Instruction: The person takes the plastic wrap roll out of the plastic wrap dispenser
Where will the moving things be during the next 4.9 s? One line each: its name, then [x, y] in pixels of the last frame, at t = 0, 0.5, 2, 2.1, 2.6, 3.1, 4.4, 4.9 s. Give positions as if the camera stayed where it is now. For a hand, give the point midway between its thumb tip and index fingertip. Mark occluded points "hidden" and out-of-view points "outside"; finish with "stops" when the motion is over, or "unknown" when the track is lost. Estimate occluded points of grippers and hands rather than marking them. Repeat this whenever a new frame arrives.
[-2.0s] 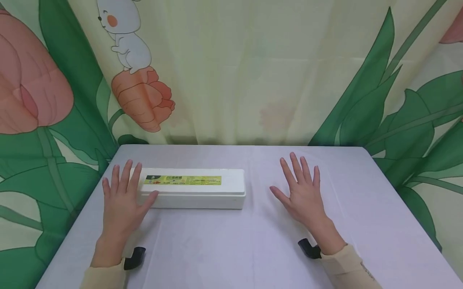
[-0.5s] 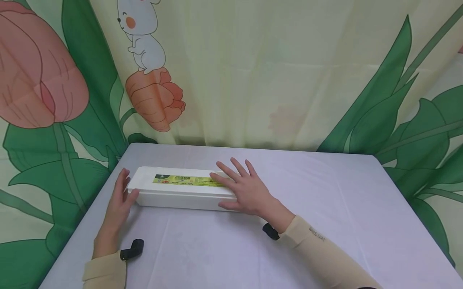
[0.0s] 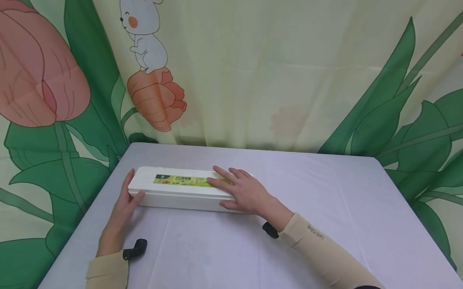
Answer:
white dispenser lid with yellow-green label: [192, 181] [192, 181] [235, 168] [238, 167] [261, 162] [281, 165] [329, 194] [340, 202]
left hand: [139, 180] [139, 180] [156, 181] stops
right hand: [217, 193] [216, 194] [256, 184] [259, 183] [283, 180] [303, 187] [343, 217] [352, 222]

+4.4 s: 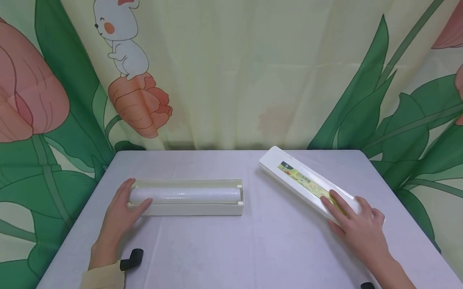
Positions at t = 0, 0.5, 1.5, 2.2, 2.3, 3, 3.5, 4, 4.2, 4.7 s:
white dispenser lid with yellow-green label: [315, 189] [327, 196] [324, 201] stops
right hand: [330, 211] [339, 216] [329, 219] [304, 197] [300, 195] [269, 183] [249, 179] [232, 185] [228, 186] [219, 195]

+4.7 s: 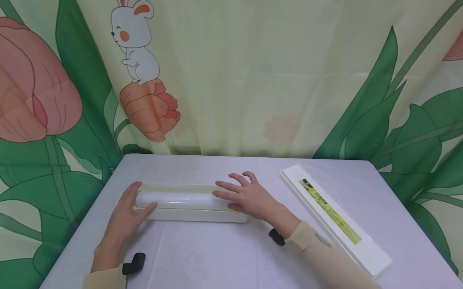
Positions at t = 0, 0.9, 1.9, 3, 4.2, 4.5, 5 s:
plastic wrap roll: [190, 201] [190, 201] [190, 196] [199, 189] [236, 166] [250, 166] [268, 174]
right hand: [224, 200] [221, 205] [221, 199] [233, 194] [268, 183] [278, 185] [291, 194]

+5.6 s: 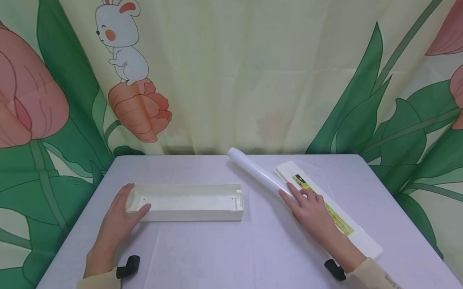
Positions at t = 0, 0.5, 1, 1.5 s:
plastic wrap roll: [271, 184] [279, 191] [275, 194] [276, 194]
right hand: [291, 200] [295, 210] [289, 215] [288, 216]

